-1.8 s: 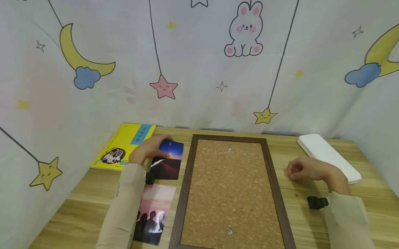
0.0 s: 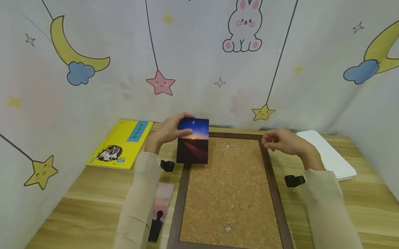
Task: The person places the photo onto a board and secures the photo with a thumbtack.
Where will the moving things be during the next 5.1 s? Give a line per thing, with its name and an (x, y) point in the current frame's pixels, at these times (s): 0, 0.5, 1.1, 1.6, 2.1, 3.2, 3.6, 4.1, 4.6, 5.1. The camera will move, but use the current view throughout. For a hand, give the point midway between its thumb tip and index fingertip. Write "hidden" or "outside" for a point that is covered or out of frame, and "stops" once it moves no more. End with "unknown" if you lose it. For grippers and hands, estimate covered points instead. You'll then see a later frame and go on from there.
sunset landscape photo: (193, 141) (203, 141) (214, 148) (222, 150) (227, 154) (228, 158) stops
small metal thumbtack: hidden hidden hidden (233, 131) (229, 132) (225, 139) (224, 140) (224, 140) (225, 142) (226, 144)
left hand: (191, 125) (200, 125) (212, 132) (218, 134) (221, 137) (219, 143) stops
right hand: (260, 145) (248, 140) (238, 135) (229, 133) (226, 133) (224, 141) stops

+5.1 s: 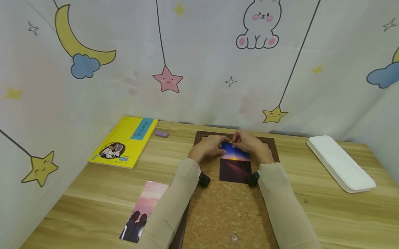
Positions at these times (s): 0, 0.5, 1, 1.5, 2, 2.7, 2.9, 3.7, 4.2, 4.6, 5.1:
pink photo with four silhouettes: (144, 210) (144, 210) (144, 210) (144, 210) (144, 210) (144, 210) (144, 210) outside outside outside (215, 240)
left hand: (225, 146) (224, 147) (219, 152) (203, 162) (181, 167) (151, 189) (150, 190) (146, 184) (156, 176) (176, 172) (201, 172)
right hand: (230, 144) (232, 145) (239, 151) (253, 161) (268, 169) (296, 193) (298, 197) (299, 194) (294, 187) (279, 181) (262, 173)

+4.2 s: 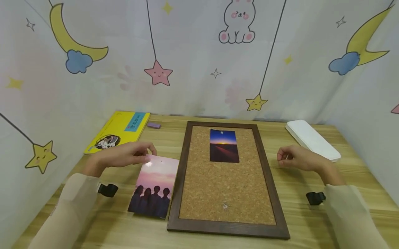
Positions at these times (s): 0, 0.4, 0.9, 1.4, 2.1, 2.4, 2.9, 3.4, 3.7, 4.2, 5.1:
pink photo with four silhouettes: (154, 186) (177, 182) (203, 179) (215, 183) (221, 187) (224, 188) stops
left hand: (152, 158) (170, 155) (193, 154) (205, 156) (211, 160) (211, 162) (209, 166) stops
right hand: (274, 162) (261, 158) (247, 153) (237, 152) (231, 153) (227, 156) (221, 165) stops

